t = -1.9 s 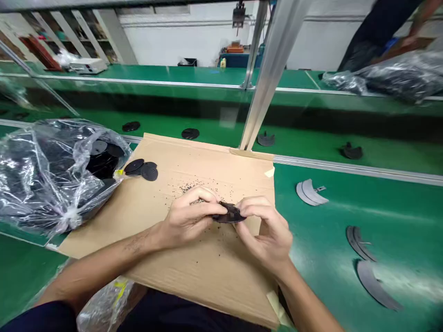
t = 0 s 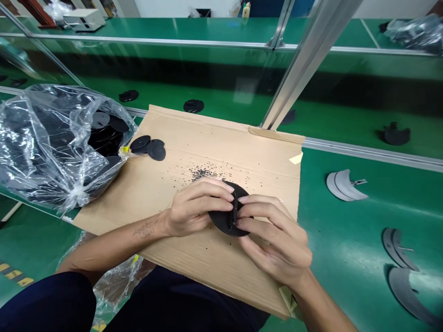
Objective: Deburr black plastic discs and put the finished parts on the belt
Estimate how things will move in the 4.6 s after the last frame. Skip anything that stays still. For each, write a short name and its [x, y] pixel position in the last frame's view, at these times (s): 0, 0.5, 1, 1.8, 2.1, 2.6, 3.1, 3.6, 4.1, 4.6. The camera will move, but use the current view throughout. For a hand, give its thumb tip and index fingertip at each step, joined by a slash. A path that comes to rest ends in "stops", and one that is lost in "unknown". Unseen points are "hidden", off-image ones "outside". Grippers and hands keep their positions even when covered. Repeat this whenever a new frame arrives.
black curved plastic assembly with oval disc: [230, 210] [233, 219] [232, 220] [235, 222] [235, 222] [235, 225] [235, 226] [236, 227] [235, 228] [240, 222]
left hand: [227, 211]/[232, 209] [228, 214]/[234, 208] [231, 214]/[237, 210] [231, 219]/[230, 213] [229, 218]/[225, 212] [234, 220]/[225, 216] [234, 224]/[226, 217] [233, 226]/[227, 219] [233, 228]/[229, 221] [229, 222]/[236, 216]
right hand: [240, 225]/[236, 228] [242, 221]/[238, 221] [239, 222]/[233, 220] [240, 221]/[241, 207] [243, 214]/[237, 204] [238, 219]/[238, 211] [237, 221]/[237, 214] [237, 221]/[238, 213] [239, 221]/[238, 214] [234, 220]/[232, 209]

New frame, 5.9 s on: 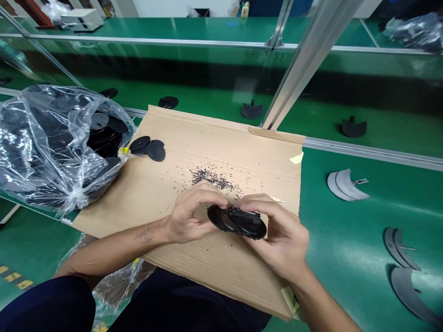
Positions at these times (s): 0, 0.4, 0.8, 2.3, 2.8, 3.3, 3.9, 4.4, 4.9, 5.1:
black curved plastic assembly with oval disc: [237, 221] [237, 220] [237, 222] [236, 197] [239, 199] [243, 203] [241, 203] [241, 200] [242, 203] [244, 205]
left hand: [231, 221]/[230, 204] [232, 219]/[239, 201] [232, 220]/[237, 204] [230, 202]/[227, 194] [229, 203]/[232, 195] [231, 217]/[236, 201] [230, 218]/[231, 207] [231, 210]/[231, 205] [231, 212]/[232, 202] [233, 213]/[236, 204]
right hand: [241, 219]/[240, 210] [240, 220]/[240, 211] [239, 219]/[240, 210] [261, 193]/[244, 188] [262, 188]/[249, 204] [266, 183]/[241, 196] [258, 183]/[240, 201] [261, 183]/[237, 195] [255, 190]/[245, 204] [260, 188]/[250, 207]

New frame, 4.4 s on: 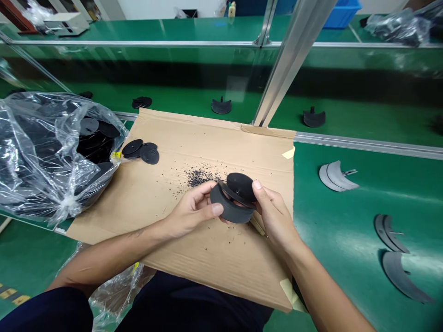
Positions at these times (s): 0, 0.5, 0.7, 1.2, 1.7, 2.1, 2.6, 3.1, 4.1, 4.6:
black curved plastic assembly with oval disc: [235, 197] [236, 200] [237, 202] [237, 202] [238, 203] [240, 204] [239, 205] [240, 200] [238, 209] [228, 201]
left hand: [225, 207]/[225, 203] [225, 209]/[227, 199] [228, 210]/[230, 201] [228, 217]/[229, 203] [229, 215]/[227, 205] [233, 220]/[231, 205] [235, 223]/[229, 202] [211, 186]/[217, 188] [220, 198]/[222, 185] [224, 190]/[223, 181]
right hand: [253, 179]/[231, 192] [248, 186]/[239, 200] [252, 184]/[244, 203] [255, 187]/[239, 177] [255, 191]/[241, 176] [254, 193]/[242, 178] [255, 188]/[238, 179] [264, 177]/[239, 193] [257, 181]/[234, 199] [251, 187]/[245, 211]

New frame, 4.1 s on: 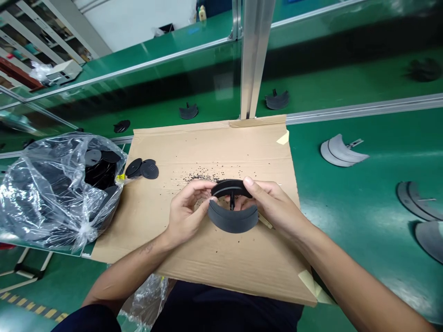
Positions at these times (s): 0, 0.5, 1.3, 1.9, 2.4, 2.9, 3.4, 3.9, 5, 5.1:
black curved plastic assembly with oval disc: [233, 206] [222, 201] [244, 166] [257, 167] [290, 165] [333, 201] hidden outside outside outside
black curved plastic part with stem: [188, 113] [188, 113] [183, 107] [187, 111] [220, 150] stops
left hand: [215, 198]/[214, 185] [218, 190]/[216, 182] [185, 113]/[186, 107] [194, 111]/[191, 107] [229, 147]/[230, 148] [251, 136]/[257, 134] [357, 260]/[368, 246] outside/[409, 320] unknown
right hand: [242, 174]/[229, 197] [238, 182]/[241, 207] [252, 165]/[249, 175] [267, 163]/[259, 159] [311, 157]/[288, 158] [335, 179]/[325, 141] [360, 288]/[347, 204] outside outside outside

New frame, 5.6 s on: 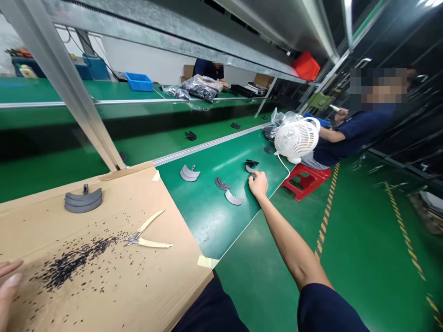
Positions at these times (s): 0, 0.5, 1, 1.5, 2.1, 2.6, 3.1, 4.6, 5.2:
black curved plastic part with stem: [84, 201] [84, 201] [84, 201] [87, 188] [68, 244] [83, 260] [86, 266] [74, 261] [79, 260]
cream-handled flush cutters: [144, 237] [144, 237] [144, 237] [141, 225] [116, 212] [116, 233] [121, 233] [110, 238] [109, 238]
right hand: [247, 172]/[251, 170] [242, 172]/[246, 169] [209, 182]/[207, 176] [147, 237]/[132, 216] [113, 219]/[106, 215] [112, 237]/[92, 228] [119, 237]/[96, 234] [114, 235]/[92, 229] [116, 235]/[90, 229]

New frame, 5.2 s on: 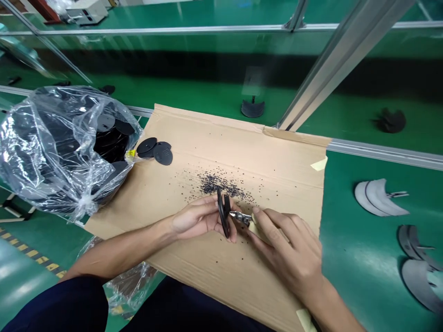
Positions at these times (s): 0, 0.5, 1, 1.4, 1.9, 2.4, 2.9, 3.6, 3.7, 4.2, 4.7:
black curved plastic part with stem: [224, 213] [228, 201] [279, 221] [271, 220] [257, 232] [253, 234] [255, 231] [250, 244] [250, 245] [249, 247] [253, 241]
cream-handled flush cutters: [254, 225] [287, 210] stops
black oval plastic disc: [163, 154] [163, 154] [163, 154] [176, 160] [261, 223] [246, 222] [250, 231] [245, 243] [245, 245] [243, 246] [247, 241]
left hand: [224, 198]/[233, 212] [223, 183]/[217, 189] [193, 164]/[191, 158] [177, 157]/[177, 144] [251, 215]/[271, 201] [244, 218]/[269, 214] [257, 239]/[264, 211] [255, 250]/[267, 234] [257, 259]/[267, 234] [257, 257]/[266, 241] [252, 246]/[268, 235]
right hand: [255, 222]/[250, 206] [277, 212]/[282, 195] [280, 216]/[270, 199] [271, 224]/[272, 210] [257, 233]/[251, 224] [254, 230]/[250, 225] [259, 235]/[253, 231] [261, 244]/[248, 243] [263, 244]/[248, 242] [257, 244]/[248, 249] [260, 237]/[251, 230]

